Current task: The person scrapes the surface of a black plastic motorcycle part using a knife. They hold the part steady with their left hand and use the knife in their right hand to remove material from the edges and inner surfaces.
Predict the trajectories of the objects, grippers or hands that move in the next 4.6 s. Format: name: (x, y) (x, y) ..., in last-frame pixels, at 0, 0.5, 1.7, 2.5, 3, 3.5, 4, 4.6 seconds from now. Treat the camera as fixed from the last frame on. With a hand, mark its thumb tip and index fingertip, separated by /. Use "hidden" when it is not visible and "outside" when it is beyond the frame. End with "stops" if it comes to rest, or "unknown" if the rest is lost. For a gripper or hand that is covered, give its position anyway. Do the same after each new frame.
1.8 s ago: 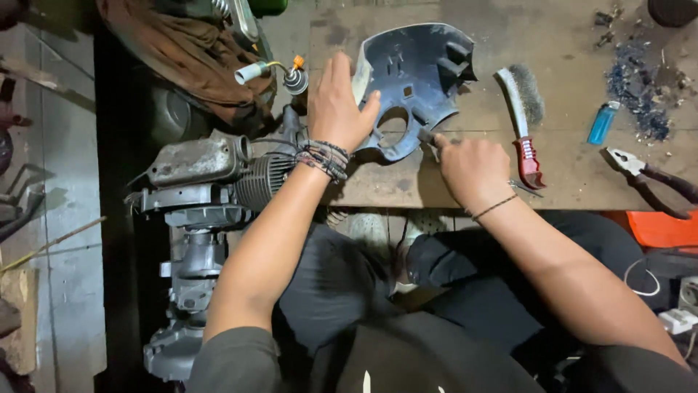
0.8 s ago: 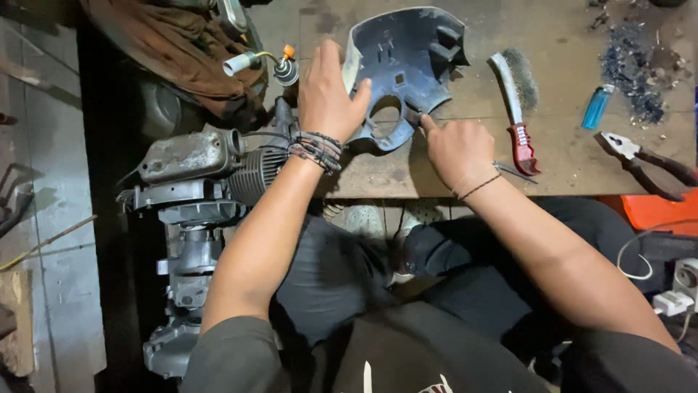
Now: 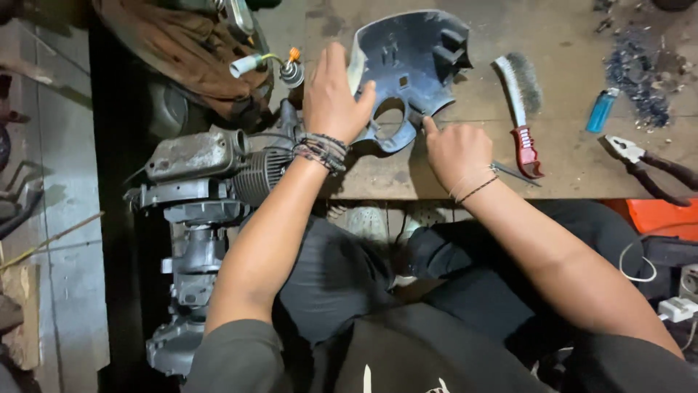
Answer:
black plastic motorcycle cover: (409, 73) (407, 71) (406, 71) (407, 58) (439, 79) (430, 74) (424, 70) (401, 63)
knife with a dark blade: (420, 119) (426, 126) (428, 133) (457, 113) (471, 108) (460, 123) (457, 119) (419, 111)
left hand: (368, 79)/(348, 68) (368, 79)/(344, 65) (363, 76)/(338, 61) (357, 69)/(349, 57) (422, 104)/(410, 104) (389, 97)/(396, 90) (373, 67)/(365, 52) (350, 62)/(333, 52)
right hand: (424, 124)/(449, 149) (437, 132)/(459, 156) (467, 148)/(442, 141) (481, 125)/(471, 111) (491, 125)/(477, 110) (486, 133)/(472, 121) (483, 131)/(473, 118) (455, 133)/(429, 109)

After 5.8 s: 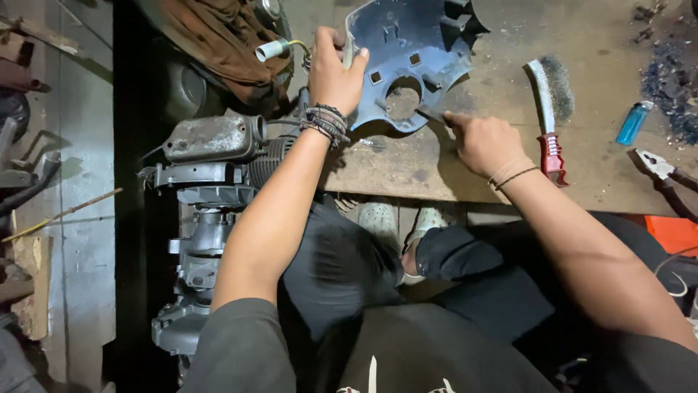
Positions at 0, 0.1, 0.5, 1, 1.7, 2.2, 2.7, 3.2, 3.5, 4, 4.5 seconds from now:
left hand: (362, 51)/(341, 47) (364, 49)/(342, 45) (363, 52)/(343, 48) (368, 54)/(347, 49) (373, 56)/(355, 49) stops
right hand: (456, 137)/(445, 114) (452, 135)/(444, 119) (452, 136)/(442, 118) (463, 129)/(450, 108) (461, 132)/(446, 115) (456, 138)/(448, 128) (456, 138)/(445, 120) (460, 134)/(453, 129) (457, 134)/(451, 131) (461, 128)/(453, 119) (469, 126)/(457, 114)

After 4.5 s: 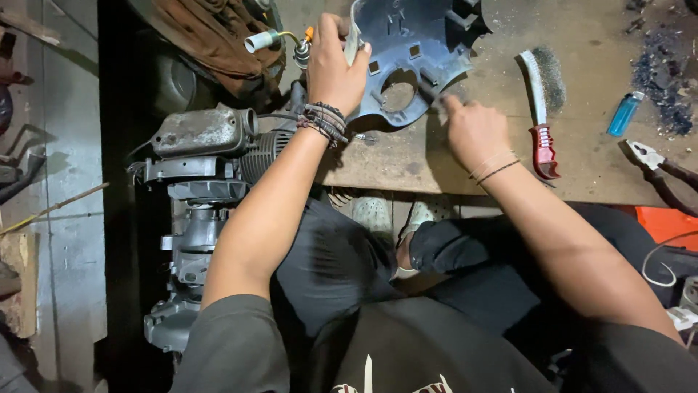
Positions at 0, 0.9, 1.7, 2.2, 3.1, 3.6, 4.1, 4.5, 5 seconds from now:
knife with a dark blade: (434, 96) (433, 95) (423, 116) (426, 109) (428, 110) (427, 118) (417, 121) (418, 121) (434, 102)
right hand: (463, 117)/(451, 105) (462, 118)/(446, 104) (455, 128)/(445, 119) (451, 125)/(442, 112) (453, 129)/(445, 121) (451, 133)/(443, 125) (443, 136)/(441, 132) (445, 134)/(438, 128) (460, 123)/(451, 114)

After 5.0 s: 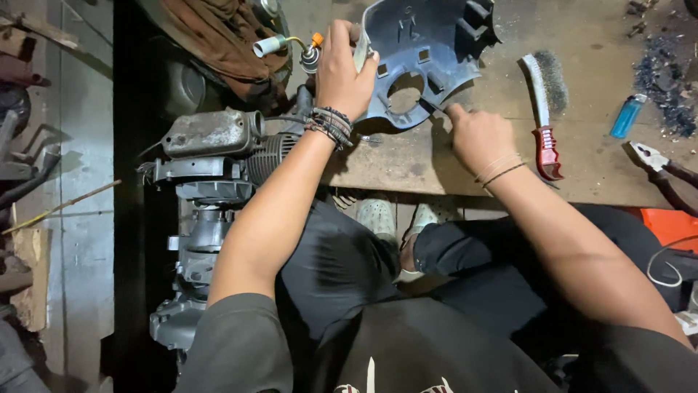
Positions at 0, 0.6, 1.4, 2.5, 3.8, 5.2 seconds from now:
knife with a dark blade: (436, 107) (426, 123) (433, 115) (422, 126) (441, 95) (436, 109)
right hand: (461, 127)/(453, 119) (448, 133)/(445, 131) (453, 130)/(445, 127) (445, 136)/(442, 136) (462, 121)/(457, 112) (460, 127)/(455, 119)

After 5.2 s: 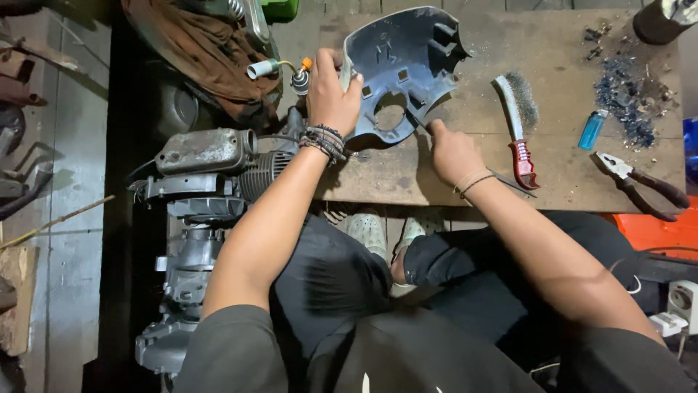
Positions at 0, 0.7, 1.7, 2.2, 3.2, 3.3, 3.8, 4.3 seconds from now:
knife with a dark blade: (420, 122) (412, 137) (423, 131) (422, 132) (426, 131) (412, 144) (419, 146) (434, 138)
left hand: (355, 76)/(339, 68) (356, 74)/(340, 68) (360, 75)/(343, 68) (369, 78)/(351, 67) stops
right hand: (443, 138)/(438, 131) (432, 146)/(434, 144) (443, 150)/(443, 149) (445, 155)/(446, 154) (440, 146)/(445, 152) (435, 153)/(438, 157) (440, 157)/(447, 154) (450, 154)/(452, 155)

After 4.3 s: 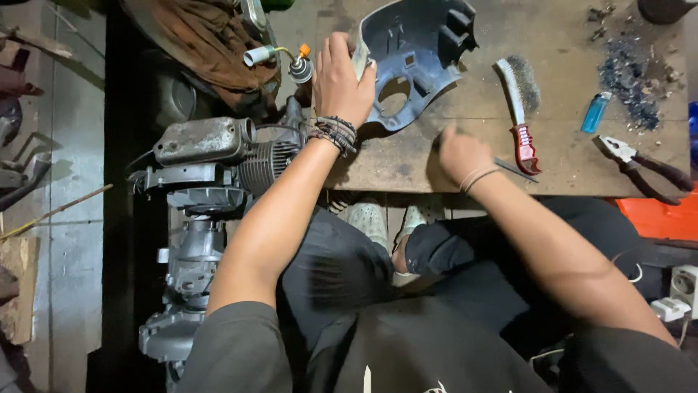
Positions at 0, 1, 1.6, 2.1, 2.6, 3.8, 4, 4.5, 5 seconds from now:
knife with a dark blade: (435, 126) (431, 122) (431, 118) (422, 135) (429, 126) (432, 107) (432, 108) (434, 119) (434, 123)
right hand: (451, 141)/(454, 143) (443, 150)/(442, 147) (439, 147)/(441, 147) (435, 143)/(438, 146) (452, 132)/(455, 131) (455, 128)/(453, 128) (457, 126)/(455, 123) (454, 134)/(456, 133) (455, 133)/(456, 133)

